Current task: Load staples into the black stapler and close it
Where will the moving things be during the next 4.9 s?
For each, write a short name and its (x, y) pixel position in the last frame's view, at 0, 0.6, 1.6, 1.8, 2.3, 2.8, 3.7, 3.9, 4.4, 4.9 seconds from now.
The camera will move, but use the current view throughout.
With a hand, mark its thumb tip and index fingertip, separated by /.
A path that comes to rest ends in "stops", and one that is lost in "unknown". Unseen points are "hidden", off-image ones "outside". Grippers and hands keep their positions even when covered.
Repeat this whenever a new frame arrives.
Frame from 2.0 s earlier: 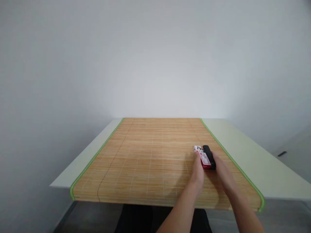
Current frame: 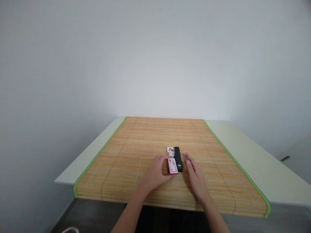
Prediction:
black stapler: (178, 159) (178, 159) (178, 158) (178, 158) (178, 158) (177, 158) (168, 154) (167, 153) (174, 153) (176, 154)
red and white staple box: (173, 166) (153, 148) (153, 147) (153, 148) (149, 146) stops
red and white staple box: hidden (149, 152) (138, 162) (135, 164) stops
small white printed box: (171, 151) (171, 151) (171, 151) (171, 151) (170, 151) (162, 143) stops
left hand: (174, 175)/(174, 160) (153, 154)/(149, 145) (152, 157)/(148, 149) (158, 157)/(160, 148) (173, 155)/(173, 145) (163, 145)/(164, 140) (160, 158)/(159, 151) (160, 158)/(161, 154) stops
right hand: (189, 162)/(186, 154) (186, 163)/(186, 154) (179, 166)/(184, 154) (178, 167)/(183, 154) (177, 167)/(183, 155) (178, 166)/(182, 155) (173, 157)/(167, 152) (164, 156)/(161, 151) (189, 147)/(187, 142) (199, 155)/(199, 148)

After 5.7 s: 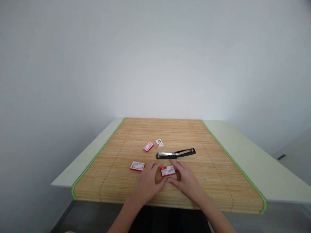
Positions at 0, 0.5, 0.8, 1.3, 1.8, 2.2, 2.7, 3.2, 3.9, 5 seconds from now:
left hand: (164, 179)/(165, 167) (164, 176)/(165, 167) (165, 176)/(165, 167) (163, 176)/(162, 170) (159, 175)/(159, 169) (162, 172)/(159, 156) (164, 171)/(161, 156) stops
right hand: (171, 179)/(170, 160) (176, 173)/(176, 174) (176, 174)/(175, 171) (176, 175)/(172, 168) (180, 175)/(177, 169) (177, 168)/(174, 157) (166, 160)/(166, 156) (166, 161)/(165, 156) (165, 159)/(164, 156) (163, 151)/(163, 153)

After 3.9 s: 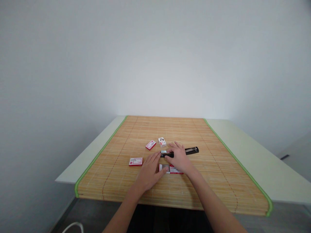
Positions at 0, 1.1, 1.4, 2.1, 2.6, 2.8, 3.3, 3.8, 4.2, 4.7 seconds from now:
left hand: (166, 169)/(163, 154) (166, 168)/(164, 154) (166, 169)/(163, 154) (166, 169)/(163, 154) (166, 169)/(163, 154) (166, 169)/(163, 154) (167, 173)/(163, 154) stops
right hand: (167, 157)/(167, 154) (166, 150)/(166, 151) (170, 148)/(168, 151) (169, 148)/(166, 152) (170, 148)/(167, 152) (169, 149)/(168, 153) (165, 148)/(165, 151) (171, 148)/(170, 151) stops

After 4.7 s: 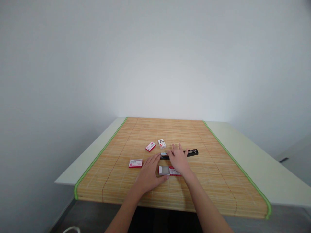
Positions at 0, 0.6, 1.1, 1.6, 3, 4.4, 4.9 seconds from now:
black stapler: (179, 154) (179, 154) (179, 154) (179, 154) (179, 154) (178, 156) (169, 155)
red and white staple box: (172, 171) (172, 171) (172, 171) (164, 171) (173, 173) stops
right hand: (169, 151)/(168, 155) (165, 150)/(164, 152) (168, 150)/(168, 154) (165, 169)/(166, 170) (178, 179)/(176, 173) (193, 152)/(190, 146) (165, 159)/(162, 154)

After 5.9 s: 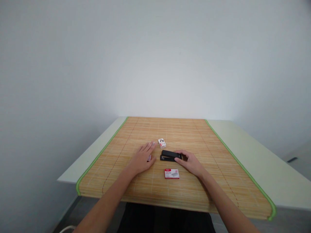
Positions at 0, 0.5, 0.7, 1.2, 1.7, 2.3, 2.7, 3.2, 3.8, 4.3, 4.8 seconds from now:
black stapler: (171, 156) (171, 156) (171, 156) (171, 156) (171, 156) (171, 156) (171, 156) (171, 156) (158, 152) (144, 154) (146, 158)
red and white staple box: (138, 144) (127, 142) (128, 140) (126, 142) stops
red and white staple box: (147, 159) (137, 157) (132, 156) (118, 153) stops
red and white staple box: (172, 173) (172, 173) (172, 173) (172, 173) (172, 173) (152, 163) (130, 151) (129, 153) stops
small white printed box: (162, 142) (162, 142) (162, 142) (156, 142) (134, 138) stops
left hand: (156, 158)/(158, 144) (132, 148)/(133, 141) (136, 146)/(137, 139) (157, 144)/(159, 141) (147, 142)/(149, 137) (152, 164)/(158, 163) (135, 154)/(139, 150) (165, 161)/(166, 154) (156, 158)/(153, 157) (134, 153)/(137, 149) (150, 161)/(148, 153)

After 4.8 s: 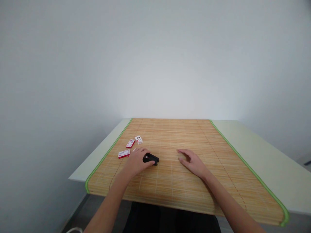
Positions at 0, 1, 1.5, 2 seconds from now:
black stapler: (150, 159) (146, 155) (145, 153) (145, 150)
left hand: (154, 161)/(152, 154) (159, 157)/(162, 147) (141, 167)/(142, 161) (144, 162)/(144, 153)
right hand: (182, 159)/(179, 151) (183, 158)/(180, 150) (145, 160)/(146, 152) (145, 151)/(147, 155)

